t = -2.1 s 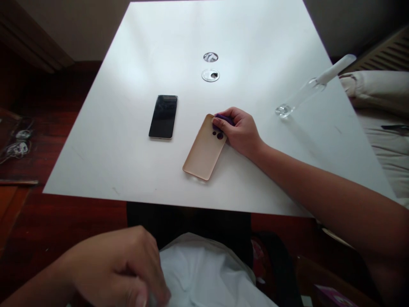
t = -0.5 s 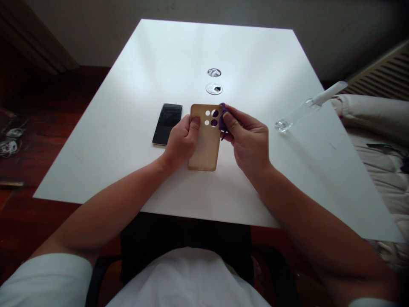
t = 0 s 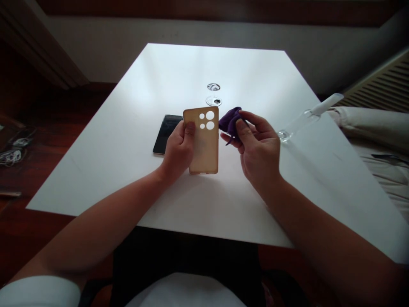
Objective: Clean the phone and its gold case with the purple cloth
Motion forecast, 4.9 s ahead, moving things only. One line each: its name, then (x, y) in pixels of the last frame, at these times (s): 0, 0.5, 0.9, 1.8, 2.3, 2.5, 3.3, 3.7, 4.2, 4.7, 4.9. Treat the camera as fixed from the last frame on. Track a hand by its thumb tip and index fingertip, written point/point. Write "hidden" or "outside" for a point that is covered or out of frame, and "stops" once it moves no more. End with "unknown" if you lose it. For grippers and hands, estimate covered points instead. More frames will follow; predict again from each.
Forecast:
gold phone case: (203, 141) (190, 133) (211, 154) (218, 151) (215, 162) (215, 152) (216, 137) (218, 131) (221, 122) stops
purple cloth: (231, 123) (213, 148) (239, 123) (233, 121) (210, 136) (227, 117) (216, 118) (224, 116) (219, 126) (219, 125) (206, 138)
left hand: (193, 122)/(198, 132) (181, 113)/(190, 124) (212, 132)/(208, 142) (218, 142)/(218, 147) (218, 146)/(217, 148) (216, 140)/(214, 142) (212, 135)/(213, 126) (216, 155)/(229, 121) (218, 146)/(228, 123) (212, 123)/(227, 127) (206, 119)/(225, 131)
right hand: (239, 124)/(240, 115) (207, 150)/(211, 144) (235, 126)/(243, 119) (239, 129)/(230, 113) (222, 137)/(212, 125) (235, 127)/(225, 116) (226, 136)/(216, 120) (227, 136)/(219, 121) (225, 134)/(220, 123) (221, 141)/(214, 131) (213, 152)/(205, 144)

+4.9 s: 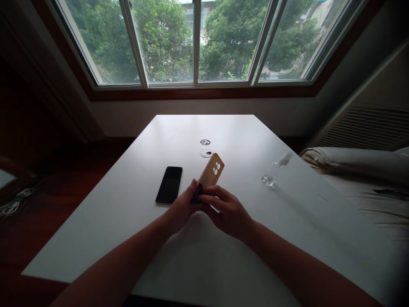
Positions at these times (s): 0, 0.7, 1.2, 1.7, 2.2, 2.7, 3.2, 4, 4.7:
gold phone case: (208, 179) (204, 182) (200, 183) (207, 192) (198, 182) (212, 195) (193, 177) (207, 189) (200, 180)
purple cloth: (198, 193) (204, 193) (209, 184) (214, 173) (199, 192) (218, 172) (205, 189) (219, 175) (213, 185)
left hand: (197, 179)/(213, 185) (201, 182)/(211, 176) (204, 184)/(202, 175) (209, 191)/(209, 181) (194, 177)/(203, 176) (216, 203)/(218, 191) (193, 175)/(198, 171) (207, 190)/(211, 183) (197, 180)/(200, 176)
right hand: (205, 204)/(198, 198) (208, 203)/(200, 197) (217, 195)/(211, 187) (223, 182)/(216, 175) (207, 203)/(197, 195) (225, 181)/(218, 173) (208, 202)/(199, 194) (221, 181)/(220, 174) (211, 190)/(215, 184)

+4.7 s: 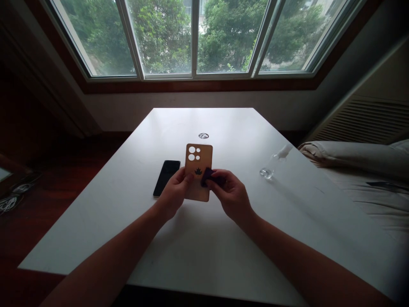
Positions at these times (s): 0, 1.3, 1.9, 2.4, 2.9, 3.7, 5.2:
gold phone case: (198, 172) (199, 168) (207, 177) (210, 171) (198, 185) (214, 174) (211, 176)
purple cloth: (211, 177) (206, 182) (222, 170) (232, 168) (236, 159) (227, 168) (229, 168)
left hand: (195, 173)/(198, 169) (198, 177)/(194, 169) (206, 184)/(203, 177) (196, 176)/(193, 167) (181, 164)/(177, 163) (211, 191)/(210, 184) (206, 185)/(206, 175)
right hand: (209, 182)/(213, 176) (206, 186)/(210, 179) (221, 169)/(229, 166) (231, 162)/(237, 163) (234, 164)/(243, 160) (225, 169)/(233, 166) (230, 163)/(237, 163)

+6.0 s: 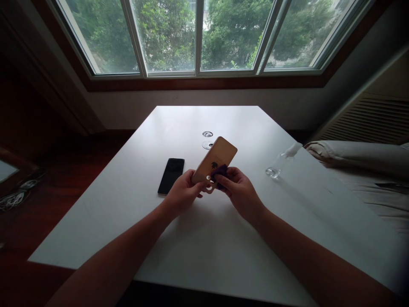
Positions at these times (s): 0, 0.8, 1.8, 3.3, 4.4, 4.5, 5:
gold phone case: (214, 165) (215, 173) (208, 171) (212, 168) (215, 168) (217, 167) (219, 171)
purple cloth: (220, 175) (254, 156) (226, 170) (227, 166) (228, 168) (226, 169) (216, 174)
left hand: (212, 182)/(206, 178) (206, 178)/(206, 179) (195, 168)/(197, 170) (204, 172)/(202, 168) (209, 178)/(209, 174) stops
right hand: (219, 175)/(225, 173) (252, 157)/(262, 153) (225, 172)/(221, 165) (229, 170)/(225, 160) (224, 173)/(227, 161) (224, 175)/(226, 162) (218, 184)/(216, 175)

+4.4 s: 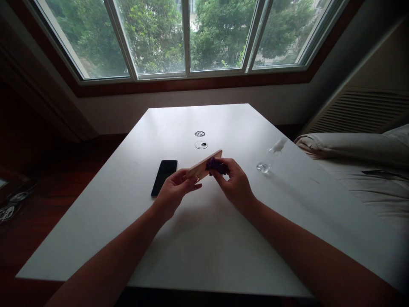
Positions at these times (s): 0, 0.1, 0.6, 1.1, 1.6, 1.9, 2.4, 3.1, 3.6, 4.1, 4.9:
gold phone case: (203, 167) (205, 167) (207, 170) (204, 172) (198, 178) (209, 169) (202, 170) stops
purple cloth: (217, 166) (214, 167) (204, 173) (212, 167) (210, 182) (211, 182) (204, 181) (197, 181) (214, 168) (202, 177) (210, 171)
left hand: (198, 178)/(198, 174) (199, 180)/(199, 174) (200, 180)/(201, 175) (199, 180)/(201, 175) (200, 184)/(202, 181) (189, 172)/(193, 164) (194, 176)/(194, 165) (195, 183)/(196, 166) (199, 186)/(201, 168) (202, 186)/(201, 168) (199, 184)/(200, 167)
right hand: (214, 172)/(215, 160) (213, 173)/(214, 161) (207, 183)/(204, 174) (212, 173)/(209, 160) (209, 183)/(201, 174) (212, 183)/(204, 177) (206, 183)/(198, 174) (206, 184)/(197, 181) (220, 167)/(214, 160) (209, 179)/(202, 171) (217, 172)/(210, 167)

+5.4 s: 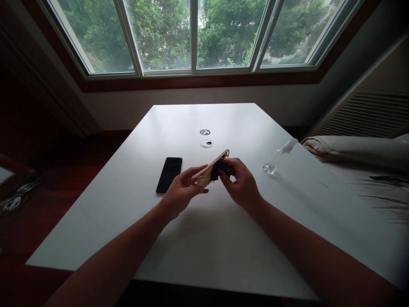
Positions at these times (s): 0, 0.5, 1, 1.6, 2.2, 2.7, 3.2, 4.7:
purple cloth: (220, 169) (213, 178) (217, 169) (220, 170) (209, 179) (223, 169) (217, 171) (208, 179)
left hand: (208, 187)/(210, 168) (203, 175)/(207, 166) (205, 176)/(206, 164) (208, 181)/(208, 166) (209, 181)/(208, 165) (208, 180)/(208, 164) (203, 175)/(205, 161) (198, 170)/(200, 158)
right hand: (221, 172)/(220, 163) (217, 179)/(214, 168) (218, 175)/(215, 160) (219, 177)/(217, 161) (211, 189)/(203, 171) (223, 174)/(222, 158) (218, 175)/(214, 170) (216, 182)/(204, 181)

